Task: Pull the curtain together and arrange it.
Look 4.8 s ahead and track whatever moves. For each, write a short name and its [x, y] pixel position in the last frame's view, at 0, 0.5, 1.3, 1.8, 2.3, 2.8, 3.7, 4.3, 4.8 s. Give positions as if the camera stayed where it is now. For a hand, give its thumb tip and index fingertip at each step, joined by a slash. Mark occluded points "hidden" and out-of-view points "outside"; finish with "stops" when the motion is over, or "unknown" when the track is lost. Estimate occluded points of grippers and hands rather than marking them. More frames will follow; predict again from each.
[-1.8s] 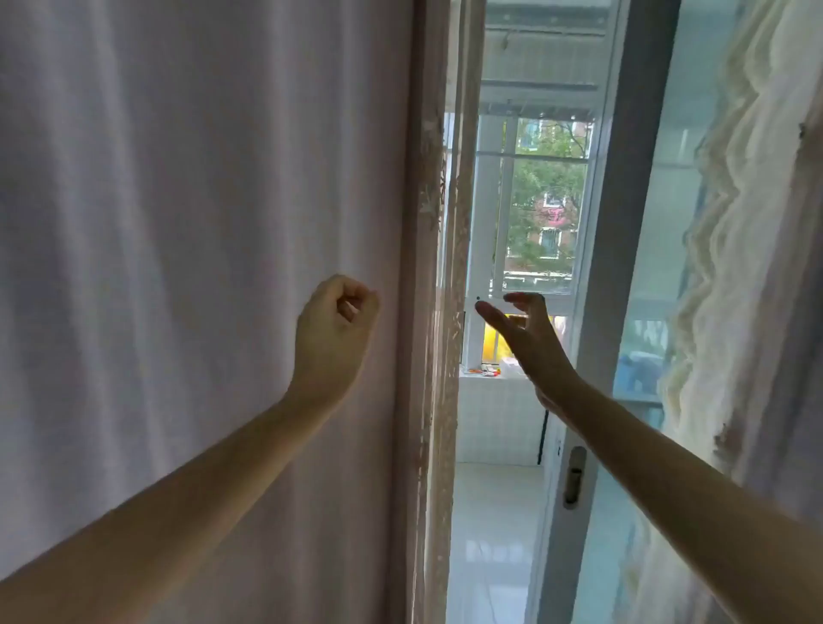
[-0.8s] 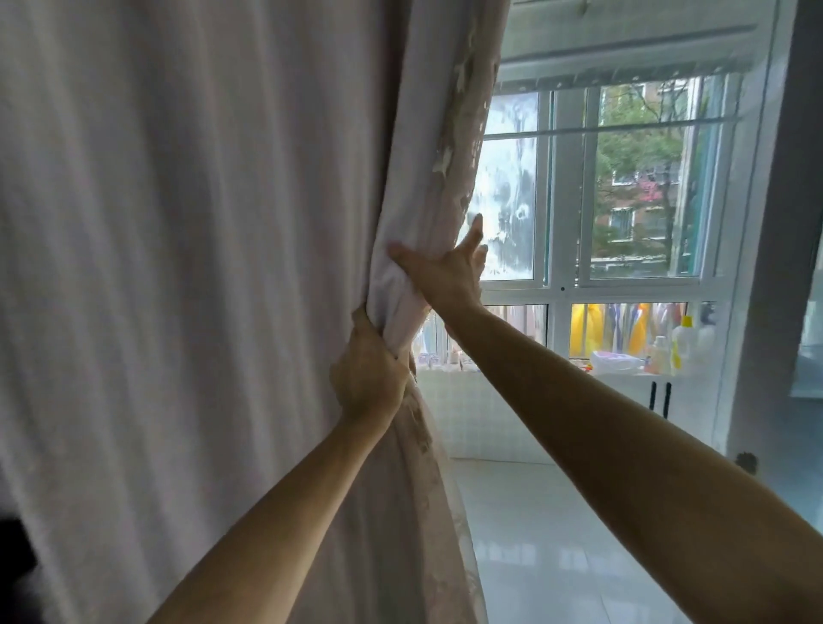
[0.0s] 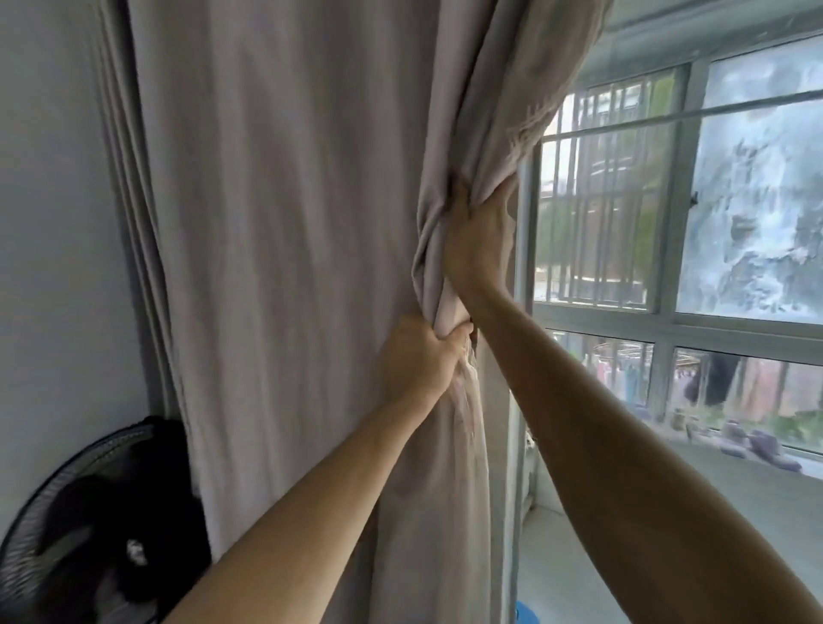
mauve curtain with lace trim: [347, 296] [288, 292] [154, 266] [162, 220] [159, 214] [167, 274] [200, 334] [217, 336] [181, 341]
left hand: [463, 320]/[434, 334] [319, 334]/[302, 346] [190, 307]/[91, 279] [198, 243]/[113, 204] [184, 247]/[120, 215] [186, 277]/[132, 263] [227, 364]/[208, 369] [245, 359]/[230, 374] [197, 371]/[182, 382]
right hand: [465, 178]/[512, 159] [314, 223]/[398, 177] [145, 204]/[171, 169] [126, 141]/[182, 96] [161, 179]/[155, 135] [179, 300]/[202, 279] [188, 443]/[248, 423] [249, 455]/[279, 439] [174, 468]/[169, 487]

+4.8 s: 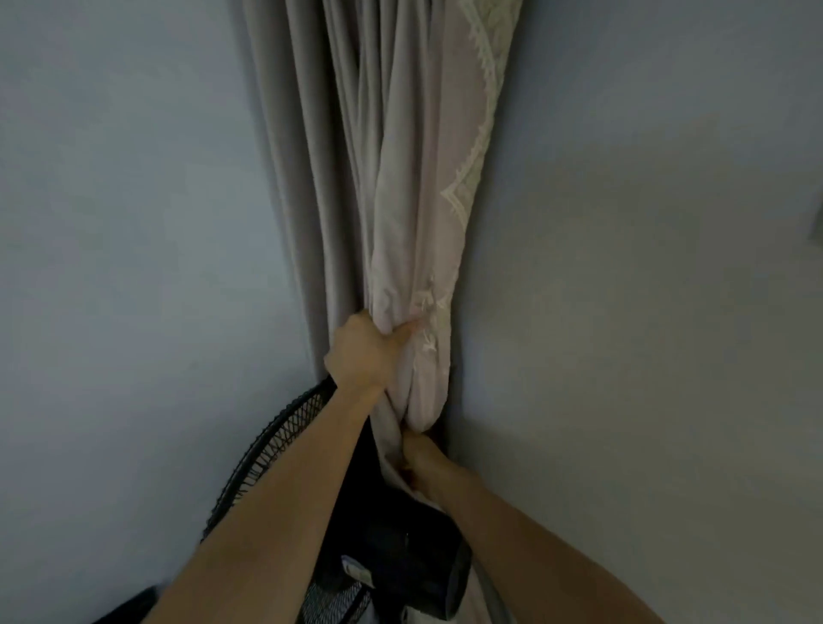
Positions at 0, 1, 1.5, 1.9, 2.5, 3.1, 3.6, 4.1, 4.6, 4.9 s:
mauve curtain with lace trim: [392, 257] [459, 379] hidden hidden hidden hidden hidden hidden hidden hidden
left hand: [424, 316]/[392, 328] outside unknown
right hand: [381, 451]/[371, 468] outside unknown

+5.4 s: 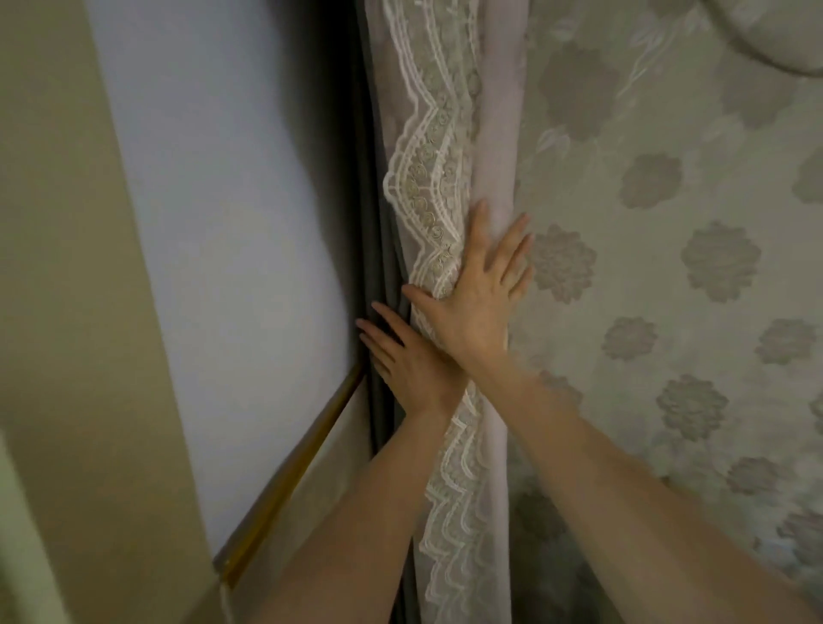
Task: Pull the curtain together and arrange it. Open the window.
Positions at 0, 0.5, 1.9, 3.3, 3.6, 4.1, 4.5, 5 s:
mauve curtain with lace trim: [450, 283] [475, 286] [468, 270] hidden hidden hidden hidden hidden
left hand: [456, 338]/[373, 307] [490, 334]/[441, 309] [462, 304]/[440, 297] unknown
right hand: [406, 281]/[487, 204] [422, 235]/[509, 135] [444, 243]/[464, 200] unknown

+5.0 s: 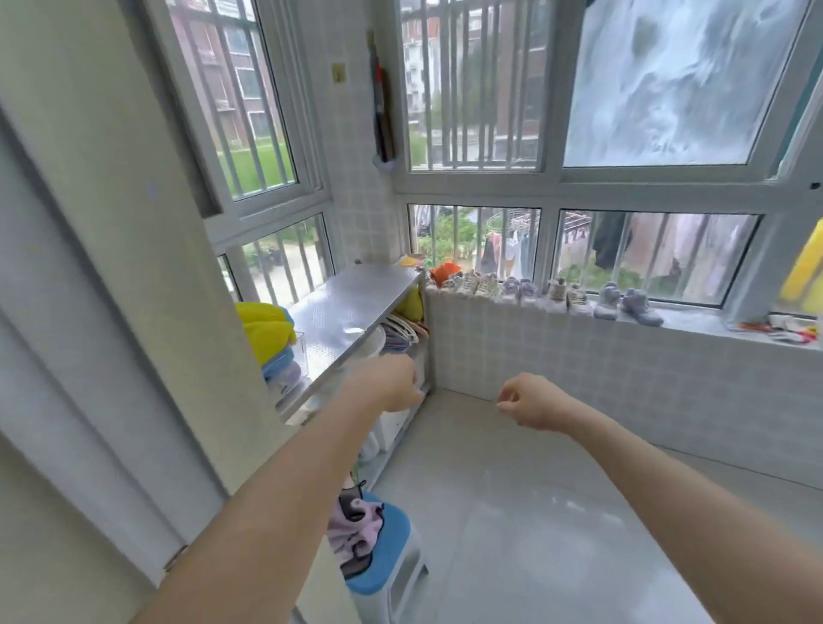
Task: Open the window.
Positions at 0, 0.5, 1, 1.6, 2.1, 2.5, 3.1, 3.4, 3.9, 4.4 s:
clear sliding window sash: [231, 90] [231, 90] [231, 90] [231, 90] [231, 90] [231, 90] [222, 111] [227, 123] [209, 135] [184, 131]
left hand: [418, 391]/[406, 397] [489, 282]/[481, 285] [436, 218]/[429, 220] [343, 200]/[336, 201] [299, 185]/[294, 188] [299, 163]/[294, 157] [307, 149]/[304, 144] [310, 152]/[298, 153] [284, 156]/[278, 159] [262, 159]/[255, 162]
right hand: [504, 401]/[502, 407] [544, 276]/[545, 282] [473, 214]/[472, 219] [361, 199]/[361, 205] [321, 182]/[321, 188] [316, 163]/[316, 161] [307, 161]/[302, 168] [303, 163]/[299, 172] [285, 165]/[278, 169] [261, 171]/[254, 180]

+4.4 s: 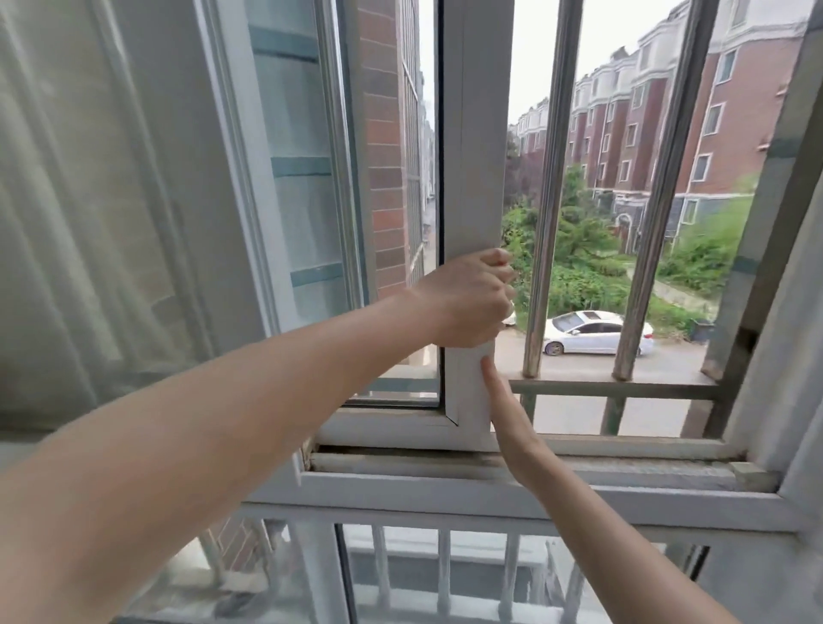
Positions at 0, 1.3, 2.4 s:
clear sliding window sash: [354, 199] [107, 190] hidden
left hand: [503, 322]/[481, 321] [331, 318]/[306, 314] unknown
right hand: [485, 352]/[481, 354] [312, 389]/[330, 375] unknown

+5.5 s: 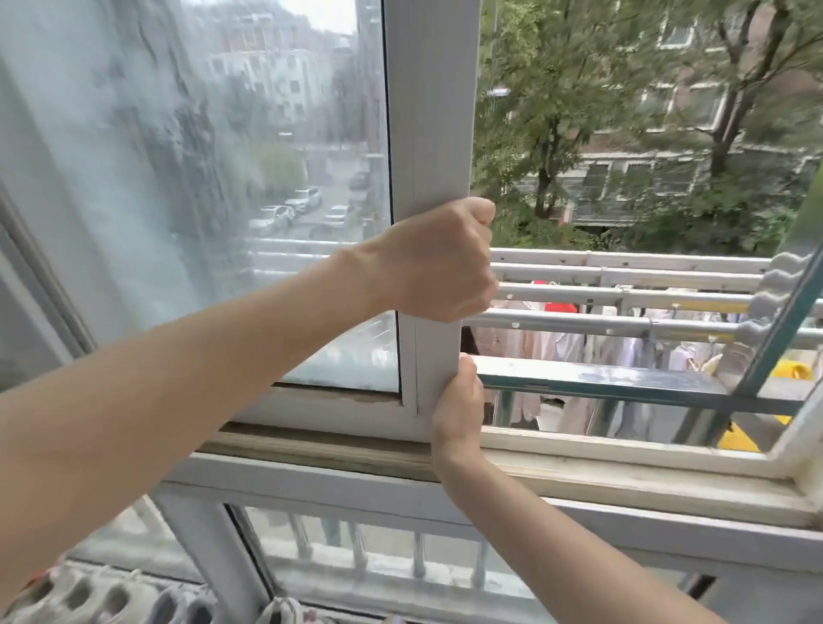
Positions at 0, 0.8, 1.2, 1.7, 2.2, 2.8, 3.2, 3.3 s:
fogged sliding window sash: [231, 174] [267, 161] [368, 175] [361, 225] [149, 126] [84, 119] [96, 36] [96, 36]
left hand: [464, 304]/[417, 321] [473, 226]/[424, 118] [450, 234]/[410, 130] [412, 230]/[358, 131] [251, 231]/[131, 132] [170, 238]/[67, 143] [276, 400]/[259, 406] [338, 446]/[319, 441]
right hand: [468, 357]/[431, 367] [397, 372]/[426, 287] [402, 371]/[409, 324] [370, 364]/[389, 330] [195, 348]/[247, 284] [153, 339]/[199, 292] [339, 459]/[353, 476] [405, 494]/[427, 523]

